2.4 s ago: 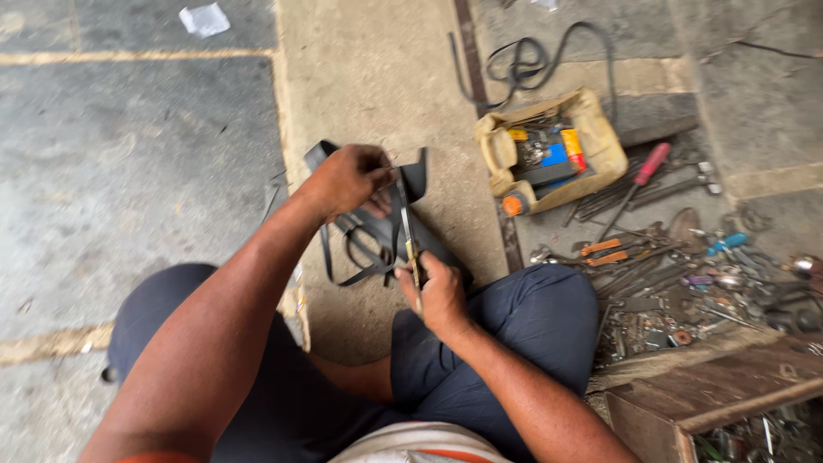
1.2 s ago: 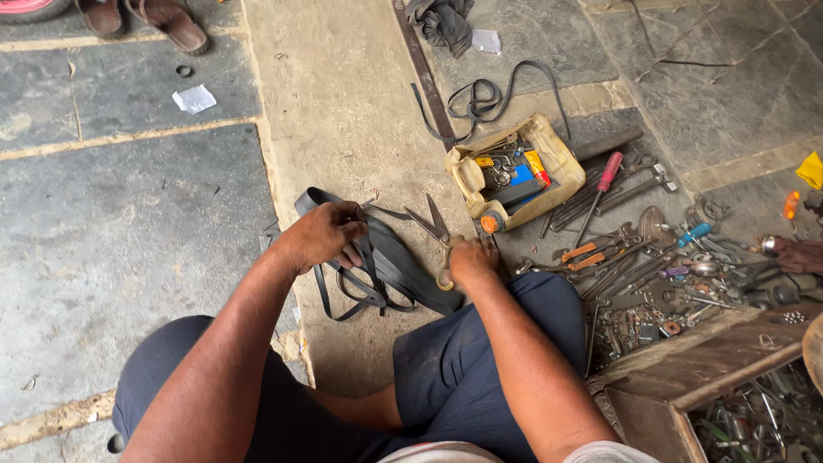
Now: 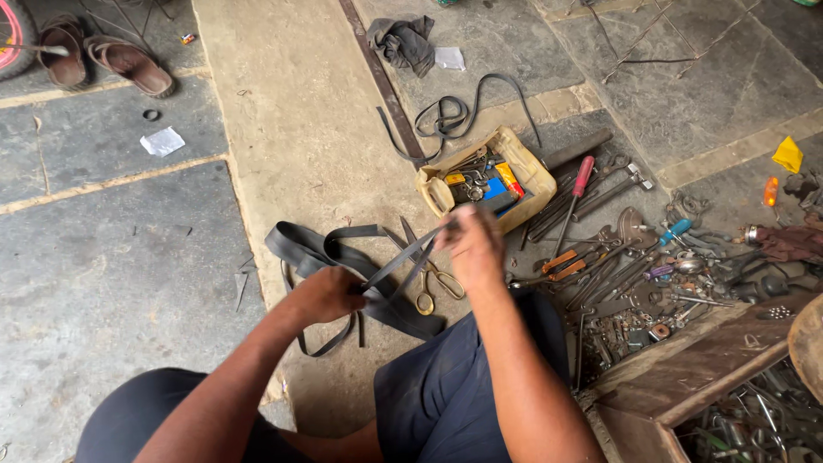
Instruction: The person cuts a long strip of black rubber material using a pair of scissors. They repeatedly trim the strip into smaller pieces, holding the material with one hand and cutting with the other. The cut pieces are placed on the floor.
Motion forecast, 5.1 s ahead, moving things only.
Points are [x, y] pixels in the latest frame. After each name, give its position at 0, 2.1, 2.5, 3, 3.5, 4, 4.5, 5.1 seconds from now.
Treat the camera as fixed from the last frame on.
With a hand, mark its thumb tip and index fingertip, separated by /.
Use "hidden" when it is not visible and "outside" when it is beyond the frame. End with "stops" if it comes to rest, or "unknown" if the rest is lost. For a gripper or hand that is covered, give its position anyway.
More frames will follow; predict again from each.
wide black rubber strip: [354, 266] [338, 281] [342, 283] [348, 260] [354, 268] [369, 258] [341, 255] [333, 266]
thin black rubber strip: [383, 273] [418, 133] [448, 128] stops
left hand: [368, 304]/[359, 300] [302, 257]/[292, 245] [306, 262]/[295, 246] [378, 293]/[368, 260] [342, 246]/[347, 249] [384, 300]/[381, 291] [321, 229]/[334, 239] [315, 230]/[324, 233]
right hand: [468, 213]/[463, 215] [381, 171]/[400, 150] [418, 320]/[422, 303] [380, 231]/[383, 219] [362, 244]/[360, 246] [390, 218]/[383, 222] [347, 262]/[349, 264] [347, 273]/[343, 271]

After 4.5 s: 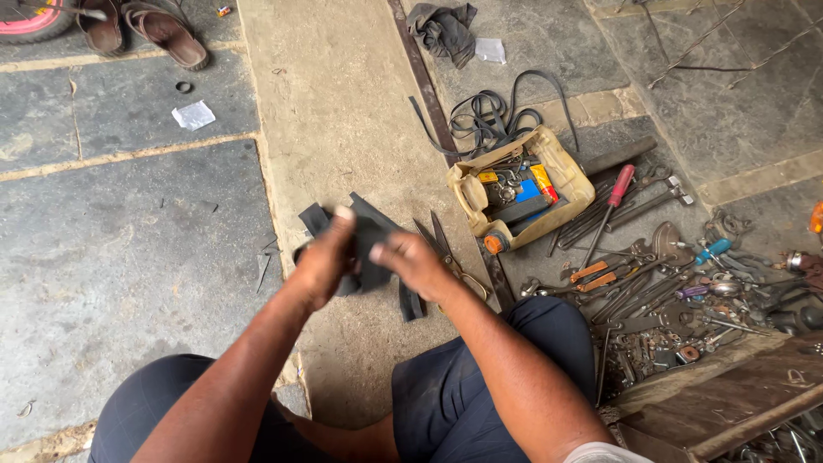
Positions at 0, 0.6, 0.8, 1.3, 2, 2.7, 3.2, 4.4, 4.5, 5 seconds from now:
brass-handled scissors: [450, 261] [450, 261] [450, 261] [450, 261] [450, 261] [450, 261] [450, 261] hidden hidden [413, 188]
wide black rubber strip: [366, 247] [358, 257] [384, 244] [365, 255] [369, 257] [377, 261] [385, 266] [301, 150] [316, 215] [353, 229]
left hand: [350, 219]/[360, 230] [344, 219]/[350, 222] [391, 265]/[391, 266] [347, 217]/[361, 230] [351, 221]/[359, 228] [378, 252]/[379, 241] [374, 244]/[377, 225] [304, 164]/[290, 135] [291, 172]/[279, 148] [361, 221]/[352, 218]
right hand: [373, 254]/[374, 256] [371, 265]/[367, 262] [400, 227]/[396, 225] [368, 259]/[364, 262] [370, 265]/[363, 266] [381, 239]/[376, 230] [403, 236]/[396, 219] unknown

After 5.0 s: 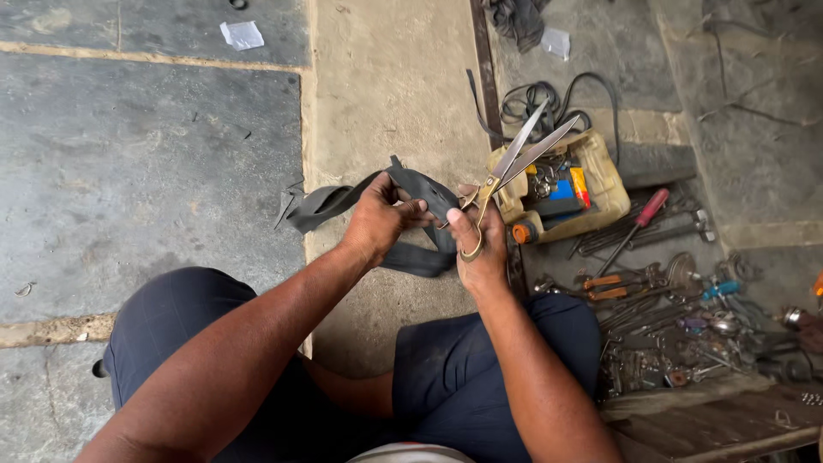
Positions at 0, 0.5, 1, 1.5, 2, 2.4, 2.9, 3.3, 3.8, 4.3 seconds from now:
brass-handled scissors: [491, 185] [505, 184] [537, 180] [434, 218] [434, 218] [433, 223] [443, 223] [486, 217] [515, 234] [521, 227]
wide black rubber strip: [414, 206] [452, 231] [454, 224] [412, 199] [412, 197] [417, 196] [454, 213] [440, 224] [460, 233] [428, 254]
left hand: [424, 201]/[416, 194] [449, 231]/[450, 217] [447, 203]/[451, 198] [413, 168]/[408, 161] [418, 167]/[414, 171] [411, 160]/[405, 169] [421, 182]/[417, 189] [416, 172]/[414, 182] [403, 180]/[400, 179] [404, 184]/[402, 179]
right hand: [453, 217]/[463, 193] [482, 227]/[485, 200] [502, 210]/[508, 193] [421, 254]/[424, 237] [417, 252]/[428, 245] [417, 257]/[429, 256] [421, 253]/[434, 247] [462, 239]/[482, 238] [513, 253]/[520, 250] [427, 214]/[432, 206]

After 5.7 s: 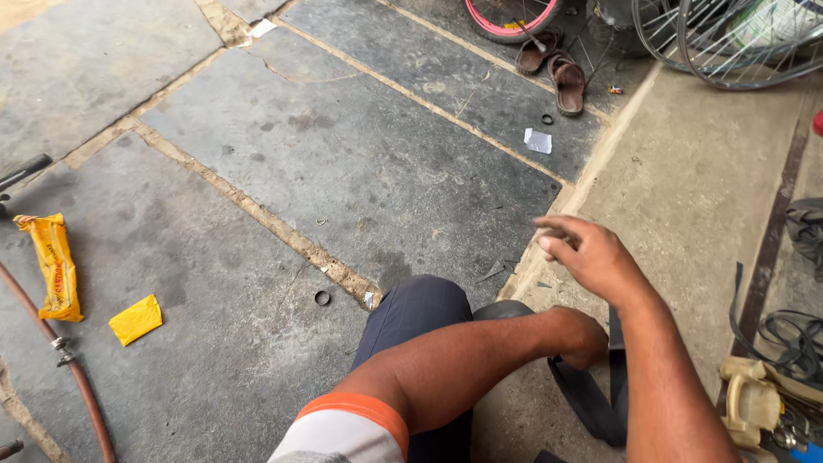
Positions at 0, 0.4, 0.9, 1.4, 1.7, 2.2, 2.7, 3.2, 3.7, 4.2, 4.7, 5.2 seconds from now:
brass-handled scissors: [693, 412] [693, 412] [693, 412] [693, 412] [693, 412] [687, 409] [688, 432] [687, 435] [695, 431] [690, 408] [645, 406] [620, 372]
wide black rubber strip: [592, 392] [590, 375] [613, 355] [643, 382] [636, 379] [664, 389] [663, 383] [674, 388] [653, 379] [627, 376] [590, 384] [594, 366]
left hand: [575, 356]/[576, 357] [596, 396]/[608, 398] [644, 461]/outside [657, 372]/[650, 357] [646, 355]/[655, 344] [657, 330]/[669, 326] [655, 289]/[664, 282] [659, 286]/[667, 281] [650, 290]/[658, 285] [621, 307]/[628, 302] [604, 316]/[606, 309] [573, 306]/[577, 306]
right hand: [542, 245]/[539, 227] [617, 346]/[585, 343] [663, 373]/[649, 345] [695, 376]/[681, 343] [677, 377]/[680, 360] [677, 418]/[683, 418] [669, 448]/[696, 445] [672, 455]/[690, 449] [696, 456]/[694, 456] [643, 428]/[656, 417] [593, 398]/[604, 411] [579, 383]/[609, 380]

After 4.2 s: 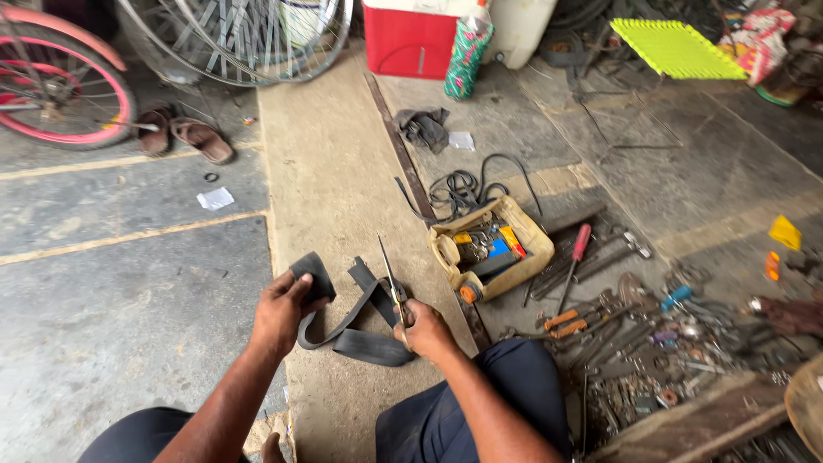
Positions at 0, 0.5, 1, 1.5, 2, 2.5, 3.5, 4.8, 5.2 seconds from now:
brass-handled scissors: [396, 293] [361, 322] [341, 319] [322, 331] [319, 334] [341, 332] [359, 336] [360, 311] [385, 293]
wide black rubber strip: [354, 313] [338, 343] [340, 325] [362, 309] [346, 308] [353, 315] [344, 318] [351, 315] [349, 262]
left hand: [305, 278]/[313, 269] [298, 296]/[302, 287] [285, 306]/[295, 299] [312, 322]/[318, 322] [315, 327]/[321, 325] [332, 321]/[338, 319] [342, 322]/[349, 319] [300, 300]/[297, 295] [308, 119]/[307, 120]
right hand: [396, 329]/[400, 313] [345, 350]/[366, 347] [339, 348]/[355, 323] [355, 357]/[350, 329] [355, 307]/[357, 276] [369, 290]/[369, 252] [359, 299]/[359, 262] [358, 337]/[369, 316] [363, 313]/[377, 310]

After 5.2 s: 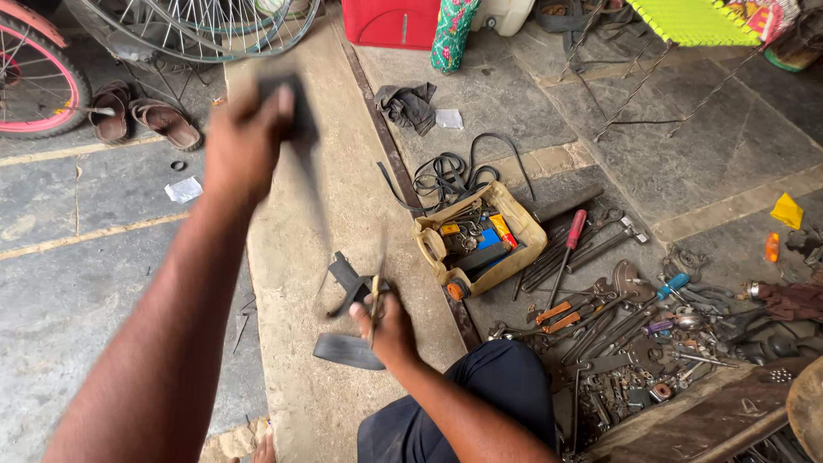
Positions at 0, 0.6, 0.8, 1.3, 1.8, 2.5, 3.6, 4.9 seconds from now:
brass-handled scissors: [377, 286] [360, 293] [328, 319] [304, 345] [309, 334] [314, 333] stops
wide black rubber strip: [334, 257] [361, 272] [361, 264] [342, 227] [330, 233] [324, 235] [340, 227] [329, 233]
left hand: [285, 97]/[286, 97] [285, 300]/[293, 291] [259, 295]/[261, 283] [236, 261]/[228, 235] [273, 275]/[272, 250] [276, 278]/[278, 252] stops
right hand: [352, 308]/[367, 304] [336, 316]/[352, 308] [312, 353]/[327, 334] [298, 394]/[312, 367] [297, 374]/[311, 358] [300, 367]/[311, 353] [300, 369]/[313, 348] [302, 362]/[312, 349]

